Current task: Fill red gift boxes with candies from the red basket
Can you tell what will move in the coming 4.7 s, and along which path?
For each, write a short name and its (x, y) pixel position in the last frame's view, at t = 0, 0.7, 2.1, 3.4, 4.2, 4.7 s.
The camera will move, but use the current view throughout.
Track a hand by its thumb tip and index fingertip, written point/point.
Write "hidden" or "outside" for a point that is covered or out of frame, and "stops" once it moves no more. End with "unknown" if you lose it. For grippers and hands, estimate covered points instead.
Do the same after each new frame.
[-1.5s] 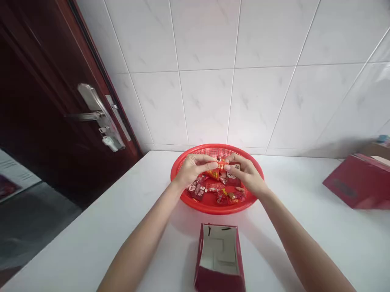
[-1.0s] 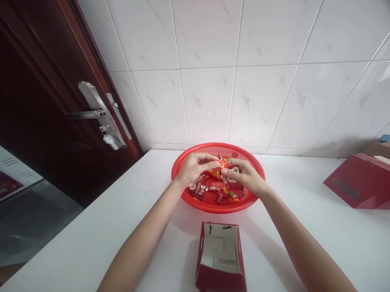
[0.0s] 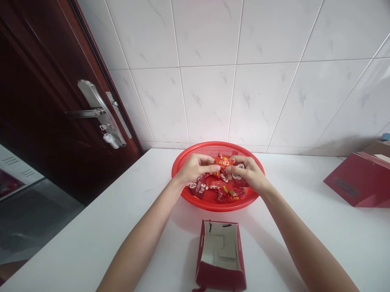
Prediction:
left hand: (224, 171)/(217, 170) (226, 172)/(221, 166) (221, 161)/(222, 164) (223, 164)/(221, 167) (222, 166)/(218, 160) (226, 172)/(225, 170)
right hand: (225, 168)/(231, 173) (225, 170)/(229, 174) (223, 171)/(229, 178) (223, 168)/(228, 177) (228, 155)/(229, 164) (228, 158)/(224, 161)

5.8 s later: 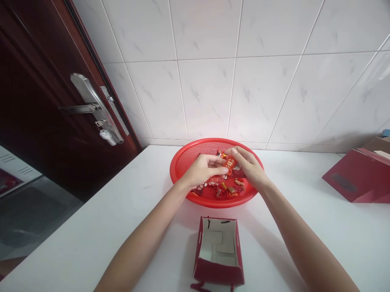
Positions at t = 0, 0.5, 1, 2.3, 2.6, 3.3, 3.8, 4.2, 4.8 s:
bunch of red wrapped candies: (237, 169) (235, 165) (234, 166) (237, 163) (236, 161) (232, 160) (232, 160) (241, 156) (244, 155)
left hand: (233, 172)/(228, 166) (237, 166)/(228, 170) (233, 168)/(225, 171) (221, 156)/(226, 148) (228, 156)/(228, 145) (229, 163)/(226, 149) (226, 161)/(227, 148) (213, 143)/(212, 143) (214, 175)/(213, 171)
right hand: (230, 148)/(227, 157) (229, 155)/(227, 141) (228, 154)/(227, 154) (230, 148)/(233, 154) (228, 151)/(233, 157) (229, 150)/(234, 156) (228, 152)/(232, 157) (236, 146)/(241, 152) (242, 143)/(247, 151)

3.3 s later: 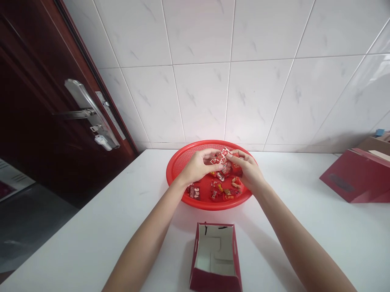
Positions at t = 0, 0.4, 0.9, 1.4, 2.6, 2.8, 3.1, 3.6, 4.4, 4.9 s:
bunch of red wrapped candies: (229, 163) (229, 163) (237, 159) (240, 158) stops
left hand: (225, 166)/(223, 152) (223, 164)/(223, 151) (210, 147)/(209, 146) (212, 178)/(211, 174) (222, 188)/(227, 181) (221, 201)/(230, 194) (220, 184)/(221, 183) (224, 179)/(226, 180) (216, 168)/(218, 170) (200, 189)/(206, 190)
right hand: (226, 154)/(231, 159) (224, 155)/(229, 161) (232, 150)/(238, 155) (238, 146)/(243, 154) (242, 145)/(247, 153) (241, 145)/(247, 154) (240, 145)/(245, 154) stops

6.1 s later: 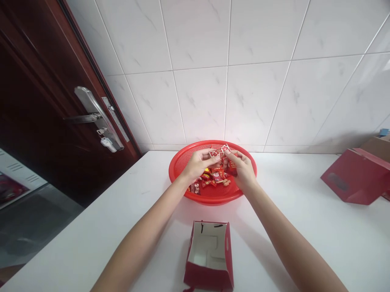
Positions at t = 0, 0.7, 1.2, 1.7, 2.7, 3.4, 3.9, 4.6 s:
left hand: (227, 158)/(224, 154) (226, 160)/(221, 166) (231, 172)/(226, 175) (236, 175)/(230, 181) (213, 198)/(215, 199) (218, 166)/(213, 165) (215, 170)/(214, 161) (212, 183)/(217, 182)

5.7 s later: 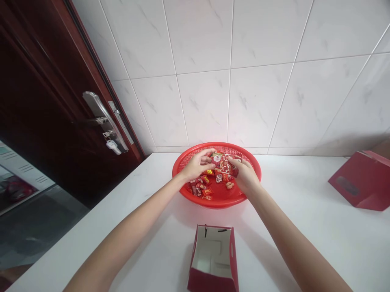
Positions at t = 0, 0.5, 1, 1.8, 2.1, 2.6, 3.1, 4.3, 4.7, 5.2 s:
orange-red wrapped candy: (207, 193) (207, 193) (207, 192) (211, 161) (211, 161) (211, 160) (213, 161) stops
left hand: (218, 168)/(217, 152) (217, 161)/(217, 156) (204, 199)/(208, 194) (219, 163)/(215, 162) (219, 168)/(215, 160) (215, 166)/(212, 159) (217, 167)/(215, 161) (215, 162)/(216, 162) (216, 163)/(216, 165) (217, 163)/(218, 162)

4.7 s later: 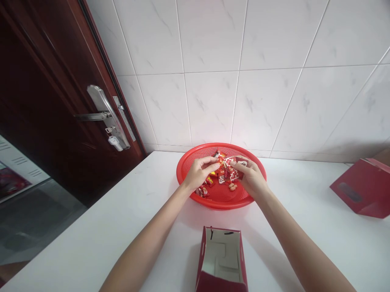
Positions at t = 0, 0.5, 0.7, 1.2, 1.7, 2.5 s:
left hand: (224, 164)/(223, 166) (224, 164)/(224, 163) (224, 165)/(224, 162) (224, 165)/(224, 158) (227, 174)/(225, 158) (222, 168)/(223, 148)
right hand: (229, 161)/(231, 158) (230, 160)/(232, 158) (230, 160)/(232, 158) (230, 159)/(231, 158) (232, 158)/(234, 158) (236, 155)/(234, 155)

